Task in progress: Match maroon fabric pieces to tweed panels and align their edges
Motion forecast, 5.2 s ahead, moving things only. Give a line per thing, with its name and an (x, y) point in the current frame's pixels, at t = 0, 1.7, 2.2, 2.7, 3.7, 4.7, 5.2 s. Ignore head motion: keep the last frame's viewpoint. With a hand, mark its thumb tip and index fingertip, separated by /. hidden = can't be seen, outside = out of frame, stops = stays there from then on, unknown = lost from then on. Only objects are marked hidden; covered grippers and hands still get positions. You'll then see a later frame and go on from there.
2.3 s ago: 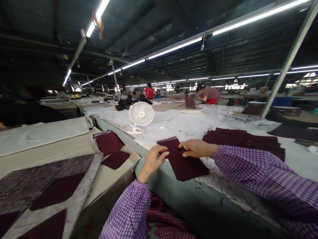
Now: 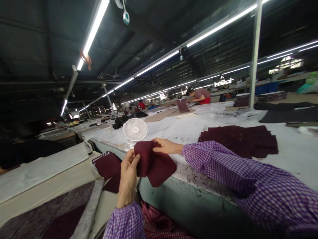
maroon fabric piece: (144, 157) hidden (86, 199) (102, 187) (125, 171) (185, 175) (185, 171)
maroon fabric piece: (161, 169) hidden hidden (146, 149) (161, 151) stops
right hand: (154, 150)/(151, 144) (134, 158)/(135, 162) unknown

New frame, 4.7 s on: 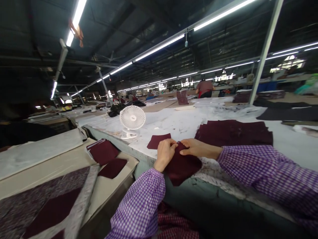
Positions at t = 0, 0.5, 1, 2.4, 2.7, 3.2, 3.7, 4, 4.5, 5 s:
maroon fabric piece: (181, 165) (182, 161) (184, 162) (180, 164) (180, 164) (180, 164) (180, 164) (180, 161) (201, 140) (211, 139)
left hand: (177, 144)/(178, 145) (178, 147)/(181, 148) (180, 146)/(181, 148) (162, 155)/(164, 157) (159, 154)/(162, 153) (160, 155)/(163, 159) (160, 160)/(162, 149) (163, 166)/(166, 155) (163, 149)/(162, 145) (152, 136)/(151, 139)
right hand: (181, 152)/(179, 149) (187, 145)/(182, 145) (186, 147)/(180, 144) (184, 152)/(167, 153) (183, 152)/(166, 154) (183, 152)/(166, 154) (179, 154)/(164, 152) (180, 155)/(172, 147) (201, 130)/(197, 131) (186, 126)/(180, 127)

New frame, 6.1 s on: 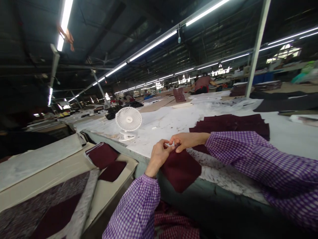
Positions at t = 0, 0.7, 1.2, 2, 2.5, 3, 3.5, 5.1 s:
maroon fabric piece: (180, 168) (184, 167) (184, 167) (183, 166) (182, 167) (182, 168) (182, 158) (181, 162)
left hand: (173, 147)/(171, 144) (175, 148)/(178, 147) (177, 148)/(180, 150) (177, 149)/(181, 151) (169, 154)/(172, 156) (164, 157)/(166, 159) (166, 151)/(167, 154) (160, 154)/(162, 153)
right hand: (178, 152)/(170, 146) (185, 144)/(180, 144) (184, 146)/(182, 148) (183, 149)/(180, 150) (188, 150)/(180, 153) (184, 153)/(173, 154) (185, 144)/(172, 146) (175, 154)/(166, 156)

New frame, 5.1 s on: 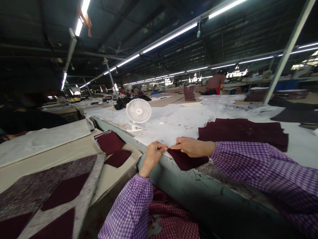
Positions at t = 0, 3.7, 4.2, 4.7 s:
large grey mottled panel: (52, 198) outside outside outside
left hand: (167, 148)/(169, 148) (74, 229)/(84, 205) (69, 236)/(78, 222) outside/(72, 219)

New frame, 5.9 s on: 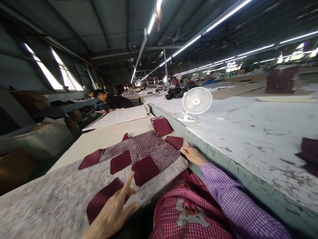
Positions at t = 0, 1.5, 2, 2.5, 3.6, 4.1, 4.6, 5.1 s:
large grey mottled panel: (97, 189) (146, 162) stops
maroon piece with speckled tweed side: (146, 170) (145, 153) (140, 155) (142, 151) (152, 119) (222, 133) (226, 133) (228, 132)
maroon fabric piece: hidden (135, 171) (135, 171) (142, 170) (157, 151) (244, 158) (249, 159) (255, 160)
left hand: (135, 203)/(133, 175) (152, 162)/(151, 166) (148, 158)/(151, 166) (135, 171)/(137, 171) (126, 162)/(126, 162) (134, 166)/(133, 164) (218, 148)/(223, 149) (230, 148)/(232, 149)
right hand: (182, 151)/(181, 152) (154, 155)/(154, 150) (149, 165)/(147, 167) (150, 162)/(147, 165) (158, 127)/(160, 128) (241, 144)/(238, 143) (247, 146)/(241, 141) (261, 136)/(251, 132)

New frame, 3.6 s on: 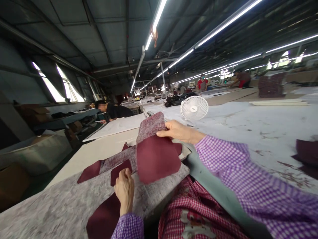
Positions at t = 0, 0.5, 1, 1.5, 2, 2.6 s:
maroon piece with speckled tweed side: (152, 127) (220, 137) (224, 137) (225, 136) (220, 136) (221, 136)
maroon fabric piece: (158, 158) (244, 161) (249, 162) (254, 162) (240, 156) (240, 153)
left hand: (127, 171)/(128, 171) (135, 175)/(134, 173) (217, 152)/(221, 153) (229, 152)/(231, 152) (225, 147)/(227, 148) (203, 126)/(205, 126)
right hand: (158, 135)/(160, 136) (239, 148)/(236, 147) (245, 149)/(239, 145) (257, 138)/(248, 135) (246, 175)/(242, 164) (245, 153)/(253, 161)

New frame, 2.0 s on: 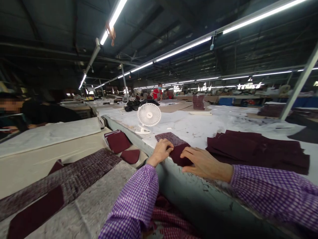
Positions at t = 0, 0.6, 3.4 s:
maroon piece with speckled tweed side: (169, 139) (170, 139) (162, 143)
left hand: (173, 147)/(174, 148) (157, 131)/(159, 131) (148, 137)/(146, 138)
right hand: (184, 169)/(182, 160) (184, 151)/(188, 157) (185, 149)/(187, 155)

